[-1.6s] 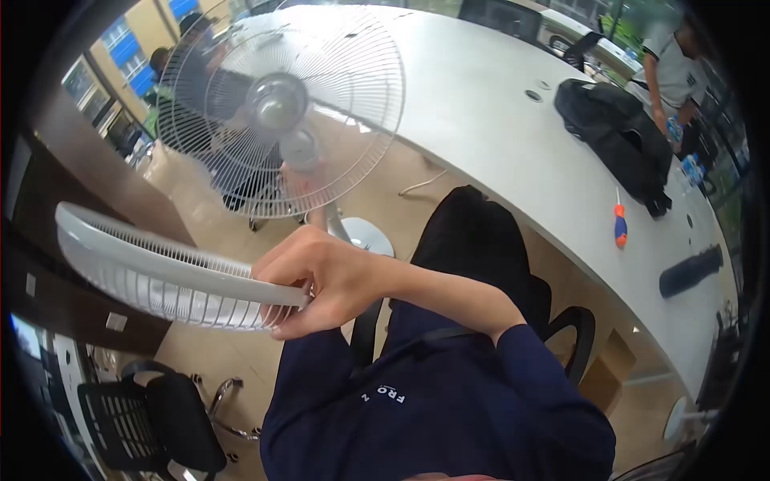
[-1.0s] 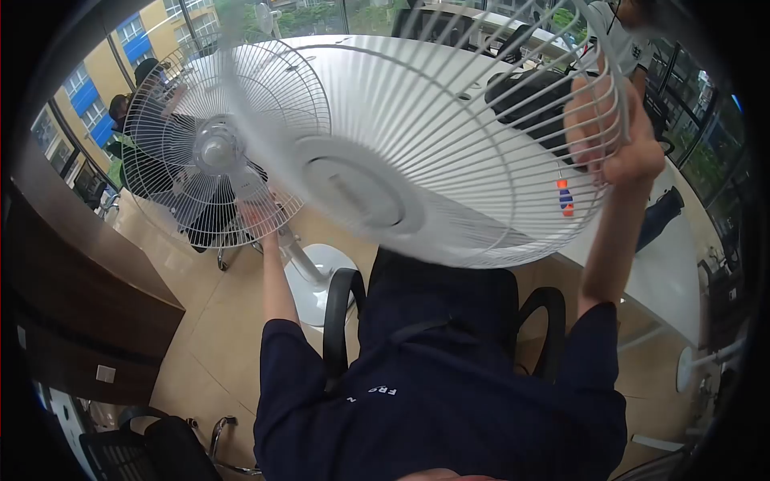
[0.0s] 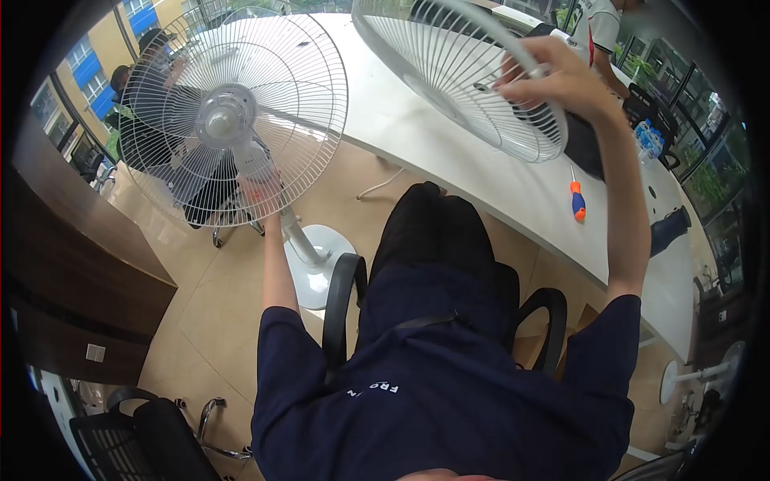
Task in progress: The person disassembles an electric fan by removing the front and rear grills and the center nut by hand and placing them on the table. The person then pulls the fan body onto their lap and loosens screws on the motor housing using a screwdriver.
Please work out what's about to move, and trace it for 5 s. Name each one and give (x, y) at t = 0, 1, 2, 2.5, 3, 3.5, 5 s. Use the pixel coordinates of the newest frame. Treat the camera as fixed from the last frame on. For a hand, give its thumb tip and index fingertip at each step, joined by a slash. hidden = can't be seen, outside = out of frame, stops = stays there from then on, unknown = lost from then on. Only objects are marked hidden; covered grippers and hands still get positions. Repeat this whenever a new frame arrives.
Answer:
white front fan grill: (457, 75) (448, 92) (450, 95) (450, 95) (450, 96) (450, 96) (408, 78)
left hand: (278, 167)/(236, 172) (273, 168)/(246, 171) (273, 167)/(244, 173) (272, 167)/(245, 173) (275, 166)/(245, 172) (271, 168)/(244, 173) (267, 220)/(276, 211)
right hand: (509, 94)/(504, 73) (461, 137)/(467, 122) (460, 139)/(465, 129) (466, 133)/(468, 127) (464, 135)/(469, 126) (460, 139)/(468, 128) (233, 131)/(238, 109)

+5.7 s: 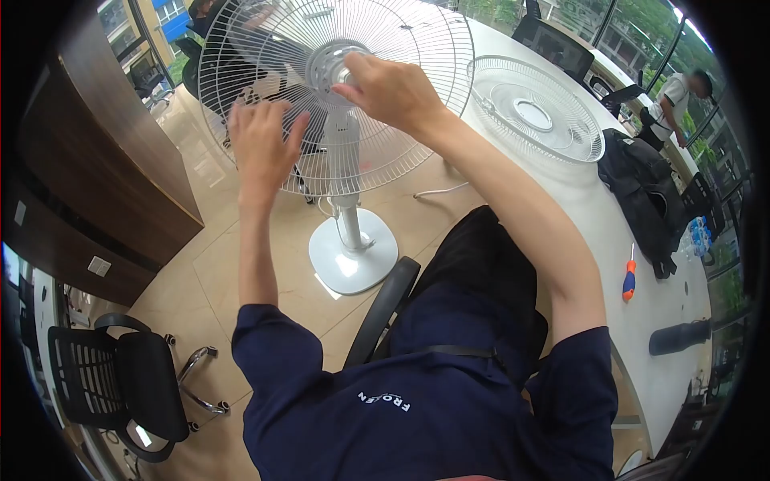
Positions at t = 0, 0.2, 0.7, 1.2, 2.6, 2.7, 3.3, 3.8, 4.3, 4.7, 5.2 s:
clear plastic fan blade: (337, 73) (339, 72) (334, 75) (333, 70) (336, 71) (336, 71) (337, 70) (336, 72) (338, 73) (333, 74) (358, 104)
round white blade cap: (344, 76) (350, 77) (341, 80) (334, 73) (338, 73) (339, 74) (342, 74) (352, 59) (591, 218) (618, 254) (609, 252)
left hand: (304, 120)/(289, 109) (350, 176)/(342, 165) (303, 115)/(266, 84) (316, 125)/(282, 85) (317, 131)/(287, 89) (315, 132)/(286, 90) (323, 145)/(292, 102) (329, 149)/(292, 107) (374, 159)/(339, 128) (361, 119)/(365, 123) (403, 152)/(405, 149)
right hand: (337, 93)/(356, 78) (348, 84)/(371, 74) (355, 101)/(347, 76) (358, 100)/(351, 72) (343, 96)/(345, 68) (351, 98)/(350, 69) (337, 92)/(353, 67) (342, 71)/(367, 63) (593, 217)/(594, 212) (611, 256)/(617, 250) (604, 257)/(610, 253)

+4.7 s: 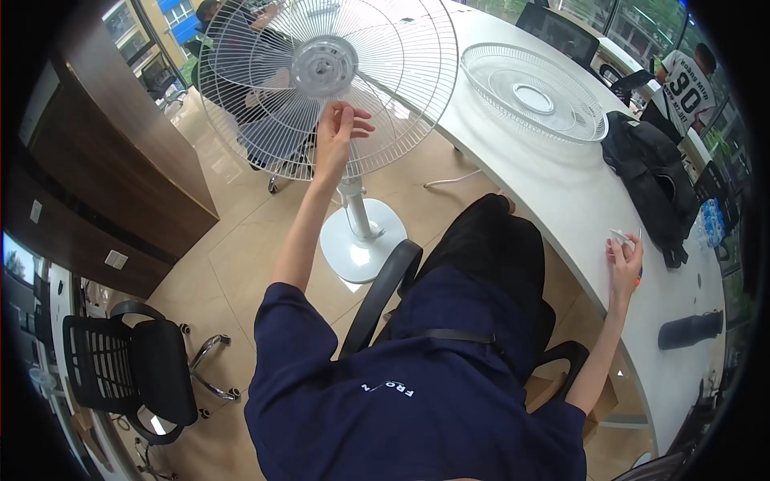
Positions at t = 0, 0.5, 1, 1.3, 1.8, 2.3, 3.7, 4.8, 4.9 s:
clear plastic fan blade: (324, 67) (342, 93) (565, 77) (544, 97) (534, 95) stops
round white blade cap: (622, 238) (612, 236) (607, 242) (606, 236) (610, 229) (613, 217) (606, 212) stops
left hand: (349, 106)/(355, 110) (381, 132)/(384, 130) (557, 102)/(548, 109) (547, 102)/(540, 106) (554, 120)/(556, 100) (321, 84)/(298, 63) (327, 72)/(314, 50) (338, 71)/(313, 58) (335, 82)/(316, 55)
right hand: (615, 240)/(621, 234) (608, 240)/(615, 237) (602, 248)/(612, 244) (602, 247)/(610, 241) (609, 234)/(613, 231) (611, 215)/(618, 218) (431, 52)/(445, 44) (434, 74)/(435, 75) (437, 73)/(435, 77)

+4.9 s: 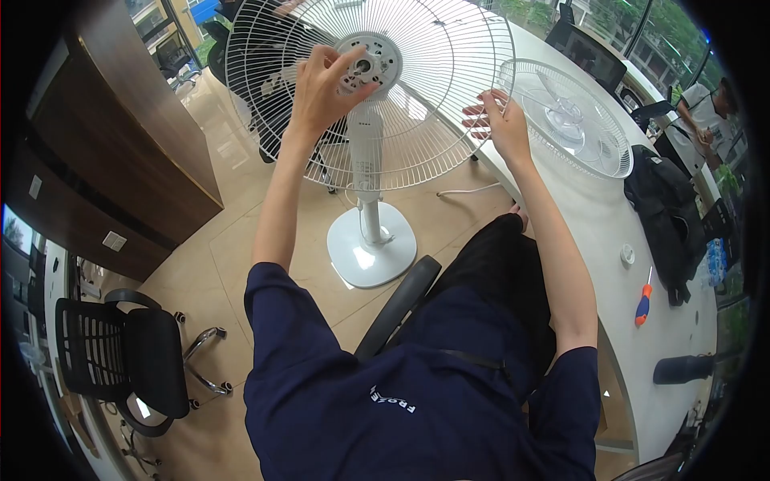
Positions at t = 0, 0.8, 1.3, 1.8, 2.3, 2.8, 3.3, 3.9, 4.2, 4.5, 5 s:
white plastic grill lock nut: (362, 66) (363, 64) (364, 64) (363, 64) (362, 66) (363, 65) (363, 66) (358, 73) (388, 110) (539, 204) (622, 243)
left hand: (373, 86)/(357, 53) (376, 82)/(353, 56) (369, 87)/(354, 61) (364, 88)/(344, 63) (369, 87)/(342, 65) (372, 89)/(357, 52) (374, 82)/(364, 47) (364, 77)/(360, 61) (388, 104)/(396, 87) (534, 201)/(554, 183) (621, 246)/(623, 240)
right hand: (485, 92)/(479, 94) (485, 94)/(479, 96) (484, 95)/(480, 96) (484, 96)/(480, 95) (484, 96)/(478, 97) (484, 97)/(478, 98) (484, 98)/(478, 100) (482, 101)/(476, 101) (482, 110)/(484, 107) (510, 238)/(509, 230) (485, 308)/(480, 306)

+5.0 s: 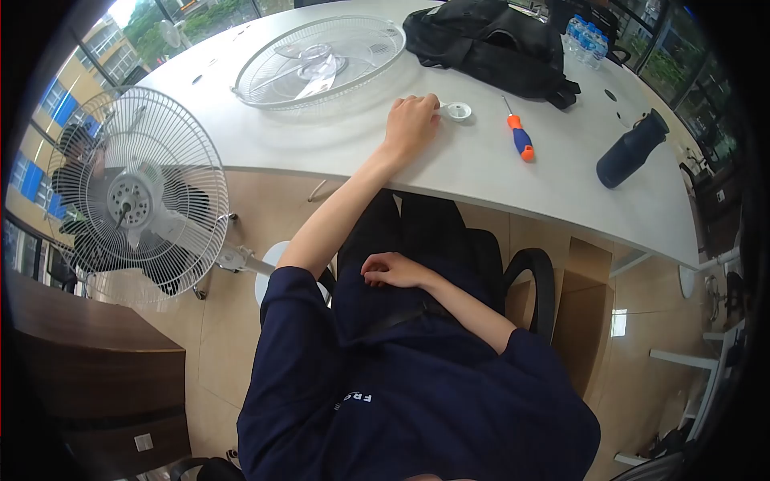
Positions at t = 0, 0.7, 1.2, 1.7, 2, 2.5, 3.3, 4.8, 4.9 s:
white rear fan grill: (136, 195) (136, 195) (136, 195) (136, 195) (136, 195) (136, 195) (131, 215) (310, 34) (300, 47)
white plastic grill lock nut: (438, 111) (460, 108) (459, 108) (468, 109) stops
left hand: (436, 115)/(434, 108) (459, 117)/(462, 106) (471, 125)/(447, 80) (478, 128)/(452, 85) (430, 159)/(408, 115) (206, 284)/(196, 274) (197, 297)/(172, 273) (264, 92)/(278, 86) (278, 76)/(283, 78)
right hand: (366, 275)/(364, 275) (368, 267)/(365, 269) (368, 266)/(366, 269) (368, 266)/(365, 269) (369, 264)/(367, 267) (358, 270)/(356, 273) (362, 266)/(359, 268) (377, 264)/(372, 265) (381, 262)/(375, 264)

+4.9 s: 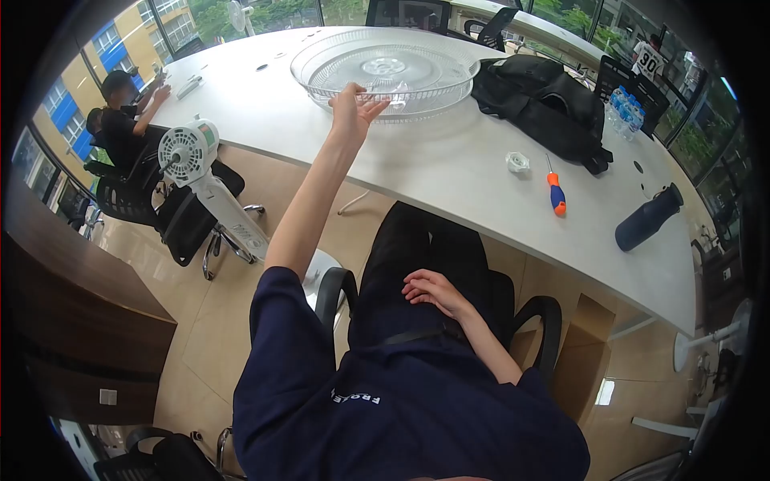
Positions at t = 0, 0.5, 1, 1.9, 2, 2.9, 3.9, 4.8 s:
left hand: (363, 87)/(364, 91) (360, 94)/(365, 112) (160, 468)/(140, 440) (206, 456)/(188, 441) (207, 458)/(191, 444) (201, 470)/(176, 479) (194, 480)/outside (177, 472)/(109, 428)

